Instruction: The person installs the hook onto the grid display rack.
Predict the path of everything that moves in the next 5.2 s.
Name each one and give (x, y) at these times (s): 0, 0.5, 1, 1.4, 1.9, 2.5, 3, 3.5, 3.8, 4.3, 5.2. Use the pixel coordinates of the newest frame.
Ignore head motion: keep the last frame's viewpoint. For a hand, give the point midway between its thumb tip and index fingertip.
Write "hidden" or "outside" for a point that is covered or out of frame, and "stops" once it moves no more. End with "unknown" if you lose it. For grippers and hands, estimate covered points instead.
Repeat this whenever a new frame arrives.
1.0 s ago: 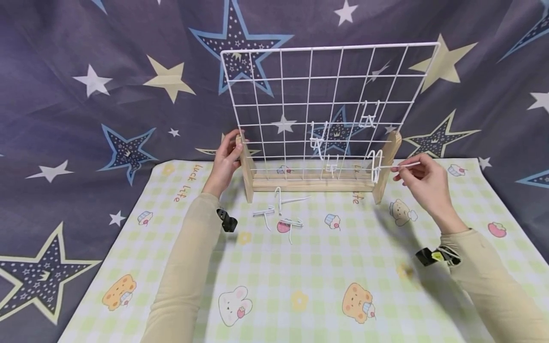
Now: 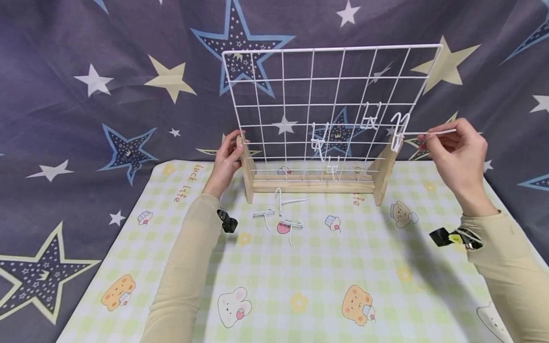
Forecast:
white wire hook: (402, 133) (414, 110) (420, 93) (418, 80) (415, 88) (406, 99) stops
left hand: (237, 138) (237, 138) (236, 138) (237, 138) (237, 138) (236, 138) (237, 138) (237, 137) (237, 138) (237, 138) (232, 175)
right hand: (421, 134) (436, 109) (445, 87) (441, 74) (429, 85) (411, 108) (406, 121) (399, 133) (391, 135) stops

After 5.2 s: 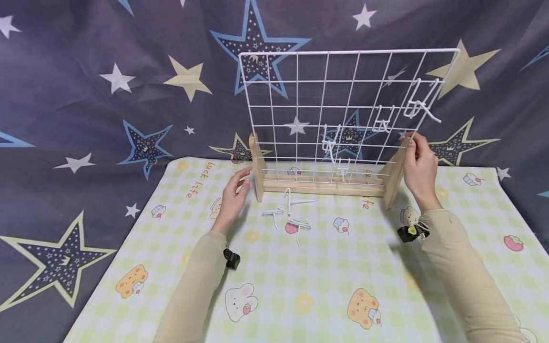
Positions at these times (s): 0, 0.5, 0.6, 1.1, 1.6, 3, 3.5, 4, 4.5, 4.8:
white wire hook: (274, 214) (274, 214) (274, 214) (274, 214) (274, 213) (278, 207) (281, 205) (284, 203) (287, 200) (289, 196)
left hand: (244, 173) (251, 190) (252, 191) (264, 206) (266, 209) (269, 205) (271, 201) (275, 201) (279, 196) (280, 191)

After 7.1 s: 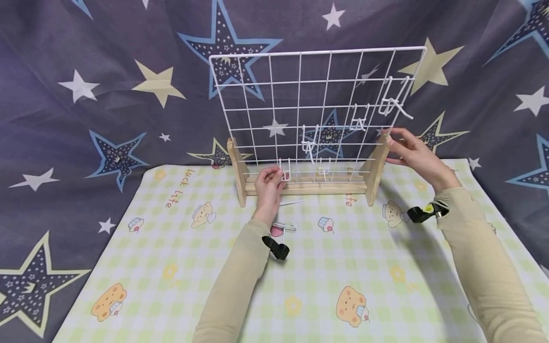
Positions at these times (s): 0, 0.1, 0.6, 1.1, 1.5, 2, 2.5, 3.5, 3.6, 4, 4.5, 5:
left hand: (275, 169) (275, 170) (278, 173) (275, 178) (270, 180) (265, 187) (263, 194) (279, 222) (279, 223) (278, 226) (275, 222) (277, 218)

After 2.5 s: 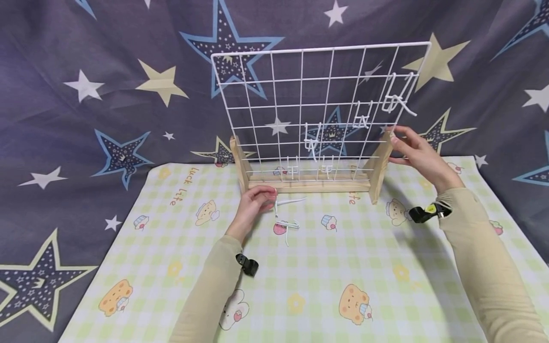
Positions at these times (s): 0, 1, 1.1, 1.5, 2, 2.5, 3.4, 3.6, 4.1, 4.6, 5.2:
white wire hook: (287, 227) (287, 227) (287, 227) (287, 228) (285, 228) (286, 224) (282, 199) (281, 192) (277, 185) (275, 176) (273, 167)
left hand: (266, 192) (282, 220) (281, 221) (281, 224) (277, 220) (279, 216) (274, 198) (270, 191) (266, 183) (264, 174) (262, 163)

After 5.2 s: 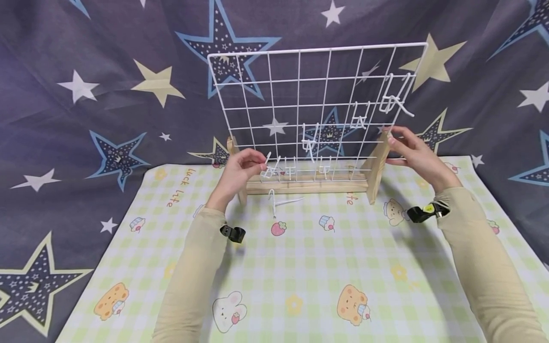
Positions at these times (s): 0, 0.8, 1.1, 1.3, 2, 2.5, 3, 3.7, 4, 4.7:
white wire hook: (270, 168) (266, 145) (262, 132) (261, 125) (262, 121) stops
left hand: (259, 164) (255, 141) (251, 130) (249, 124) (250, 118) (248, 114) (249, 126) (259, 163) (266, 183) (267, 200)

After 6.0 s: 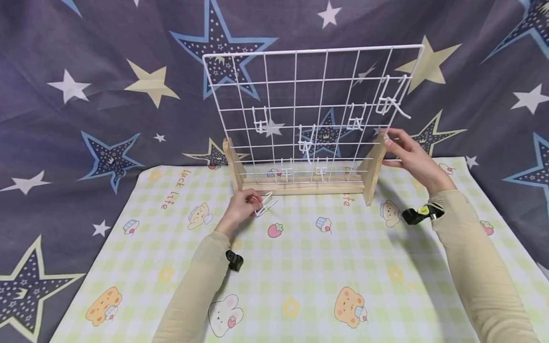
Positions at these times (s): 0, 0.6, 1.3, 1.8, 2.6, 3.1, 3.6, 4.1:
white wire hook: (264, 204) (263, 204) (264, 201) (264, 198) (258, 185) (252, 183) (245, 177) (239, 168)
left hand: (255, 204) (253, 204) (254, 200) (254, 196) (248, 185) (242, 184) (235, 178) (229, 168)

